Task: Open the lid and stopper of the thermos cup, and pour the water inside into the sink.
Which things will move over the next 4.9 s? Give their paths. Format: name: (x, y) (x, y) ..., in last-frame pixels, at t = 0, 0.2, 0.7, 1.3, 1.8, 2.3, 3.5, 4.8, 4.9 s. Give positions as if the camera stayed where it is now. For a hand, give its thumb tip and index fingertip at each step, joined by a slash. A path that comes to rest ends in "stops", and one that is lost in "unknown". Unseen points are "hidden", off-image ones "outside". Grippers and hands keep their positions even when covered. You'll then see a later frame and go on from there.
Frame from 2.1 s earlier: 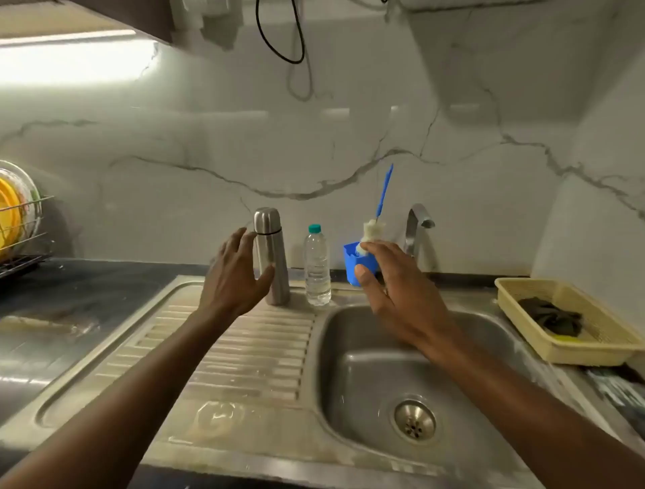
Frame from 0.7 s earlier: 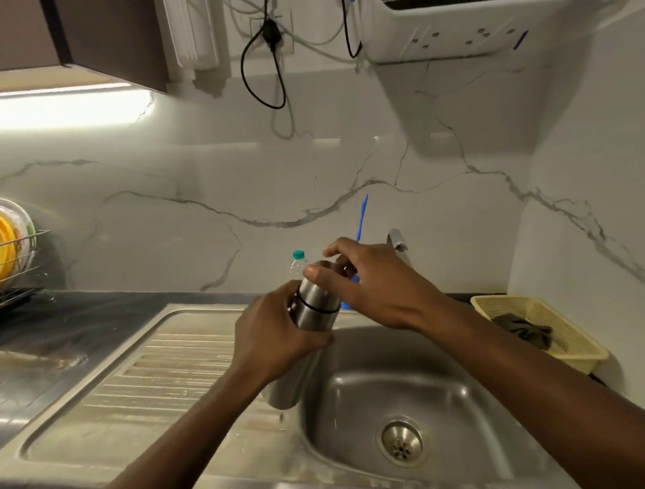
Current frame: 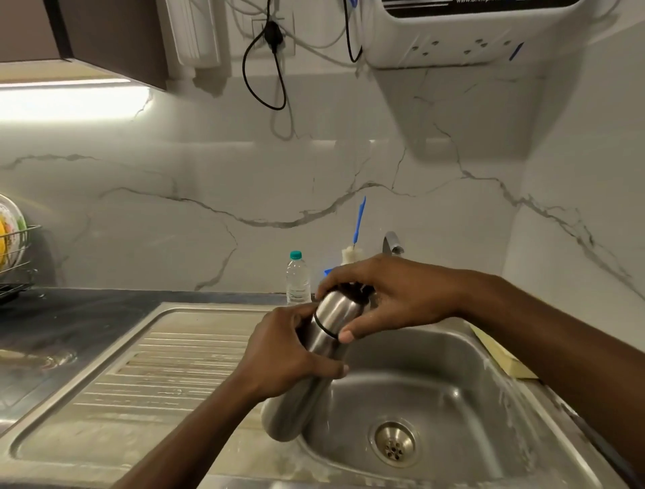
stainless steel thermos body: (304, 381) (296, 379) (284, 382) (244, 377) (212, 378) (215, 379) (273, 374) (226, 372) (210, 371)
steel thermos lid: (340, 311) (332, 306) (320, 307) (294, 267) (272, 334) (272, 341) hidden (266, 345) (266, 345)
black thermos stopper: hidden hidden hidden (271, 301) (230, 299) (233, 302) (297, 300) (278, 274) (272, 286)
left hand: (348, 367)/(336, 325) (345, 363)/(329, 326) (332, 363)/(318, 328) (282, 362)/(268, 328) (249, 358)/(234, 323) (252, 357)/(236, 326) (313, 355)/(290, 319) (265, 351)/(243, 324) (248, 350)/(227, 323)
right hand: (342, 334)/(321, 298) (328, 330)/(314, 281) (312, 327)/(299, 282) (317, 286)/(279, 262) (274, 343)/(263, 322) (272, 347)/(261, 313) (275, 299)/(300, 294) (292, 286)/(269, 259) (280, 300)/(264, 275)

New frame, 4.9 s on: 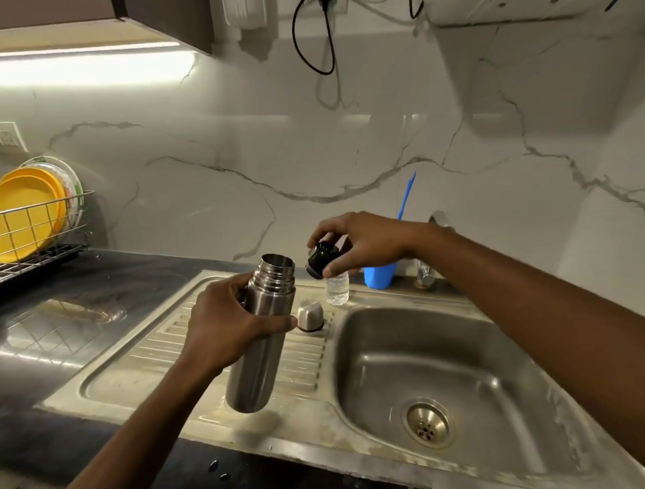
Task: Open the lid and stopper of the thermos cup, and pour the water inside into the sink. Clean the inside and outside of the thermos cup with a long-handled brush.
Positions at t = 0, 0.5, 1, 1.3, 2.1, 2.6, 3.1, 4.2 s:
stainless steel thermos body: (260, 338) (246, 343) (275, 334) (320, 305) (341, 300) (340, 293) (340, 279) (362, 270)
black thermos stopper: (322, 259) (300, 334) (302, 340) stops
left hand: (299, 321)/(275, 293) (283, 328)/(263, 294) (319, 327)/(297, 279) (347, 322)/(344, 270) (366, 307)/(386, 286) (365, 305)/(385, 289) (370, 301)/(390, 278) (388, 295)/(418, 267)
right hand: (328, 274)/(312, 248) (305, 346)/(288, 326) (329, 334)/(314, 307) (402, 329)/(395, 314) (476, 348)/(473, 347) (479, 346)/(474, 345) (478, 349)/(473, 348) (480, 331)/(477, 333)

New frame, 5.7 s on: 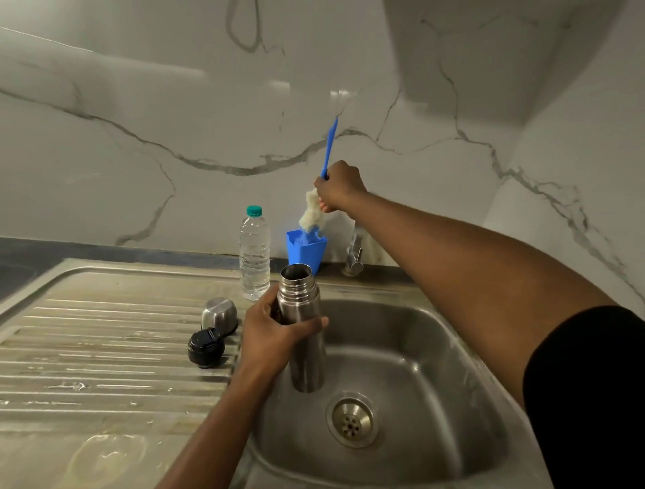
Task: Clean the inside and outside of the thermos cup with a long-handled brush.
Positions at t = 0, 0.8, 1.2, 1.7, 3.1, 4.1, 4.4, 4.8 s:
stainless steel thermos body: (303, 331) (302, 333) (303, 341) (310, 349) (322, 335) (320, 340) (318, 335) (319, 335)
blue and white bottle brush: (316, 197) (342, 178) (393, 176) (385, 189) (346, 267) (341, 283) (342, 282) (345, 287)
left hand: (325, 326)/(304, 296) (327, 331)/(305, 295) (331, 337)/(310, 301) (338, 338)/(319, 304) (354, 335)/(331, 288) (350, 338)/(329, 295) (346, 338)/(326, 290) (349, 338)/(328, 289)
right hand: (320, 177)/(322, 185) (359, 154)/(357, 173) (425, 144)/(414, 164) (403, 154)/(399, 174) (335, 276)/(349, 288) (331, 255)/(355, 273) (336, 248)/(344, 273) (340, 259)/(345, 279)

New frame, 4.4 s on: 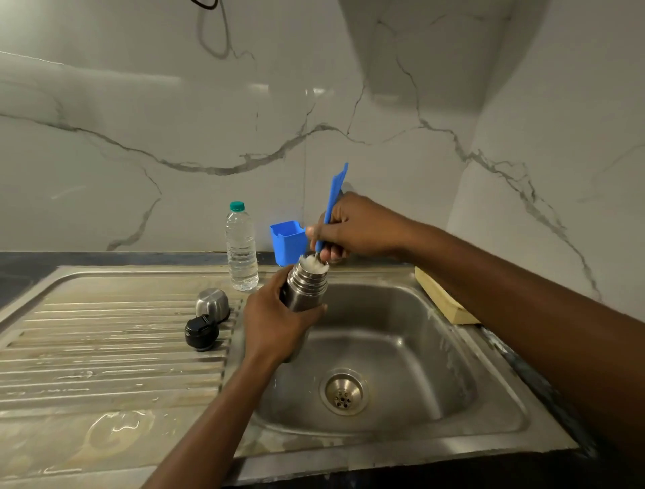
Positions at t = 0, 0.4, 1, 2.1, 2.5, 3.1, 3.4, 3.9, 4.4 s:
blue and white bottle brush: (316, 258) (318, 262) (318, 259) (313, 252) (312, 249) (317, 241) (318, 244) (319, 246) (320, 258)
right hand: (309, 229)/(318, 251) (313, 238)/(319, 255) (312, 235)/(320, 253) (303, 221)/(323, 238) (300, 216)/(323, 231) (311, 202)/(321, 221) (315, 207)/(321, 223) (315, 205)/(322, 221) (319, 229)/(321, 243)

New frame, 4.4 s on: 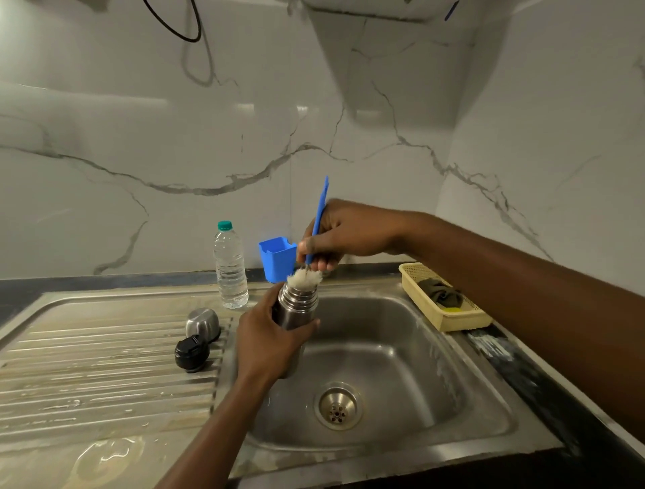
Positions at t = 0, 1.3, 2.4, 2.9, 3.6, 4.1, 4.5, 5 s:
blue and white bottle brush: (306, 273) (303, 281) (301, 275) (300, 267) (304, 266) (321, 239) (337, 235) (374, 193)
left hand: (319, 325)/(296, 285) (314, 324)/(293, 286) (317, 322)/(293, 284) (312, 322)/(288, 285) (314, 327)/(290, 283) (312, 335)/(292, 297) (318, 336)/(302, 298) (305, 326)/(285, 302)
right hand: (304, 245)/(306, 259) (301, 256)/(307, 271) (295, 247)/(308, 268) (295, 232)/(306, 253) (301, 244)/(310, 252) (326, 208)/(327, 215) (340, 201)/(340, 207) (389, 162)/(384, 168)

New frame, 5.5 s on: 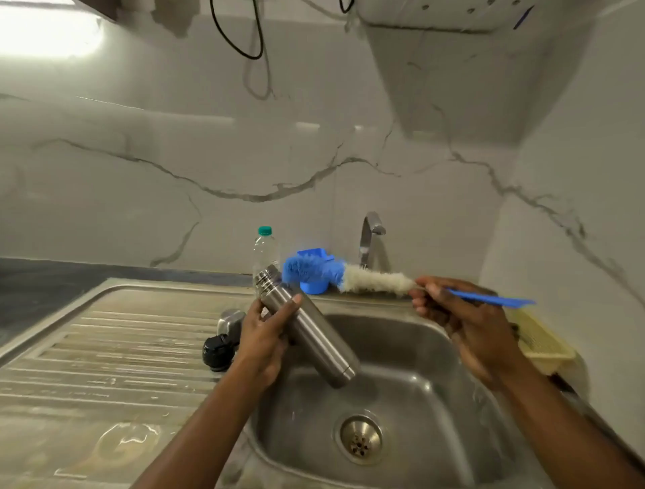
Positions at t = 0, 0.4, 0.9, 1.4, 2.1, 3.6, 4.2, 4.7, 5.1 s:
stainless steel thermos body: (309, 329) (324, 344) (328, 332) (328, 334) (304, 313) (262, 288) (276, 293) (292, 303) (309, 316)
blue and white bottle brush: (388, 283) (370, 305) (378, 309) (373, 310) (386, 314) (400, 317) (417, 320) (399, 320) (385, 315)
left hand: (303, 304)/(285, 293) (316, 314)/(304, 301) (309, 305)/(304, 297) (307, 307)/(302, 296) (281, 292)/(281, 281) (243, 273)/(240, 264) (253, 276)/(254, 268) (267, 286)/(271, 277) (283, 293)/(288, 287)
right hand: (435, 292)/(421, 284) (413, 317)/(399, 308) (420, 325)/(406, 316) (416, 327)/(401, 317) (430, 327)/(413, 319) (446, 327)/(431, 323) (460, 327)/(445, 324) (443, 330)/(428, 327) (428, 330)/(411, 324)

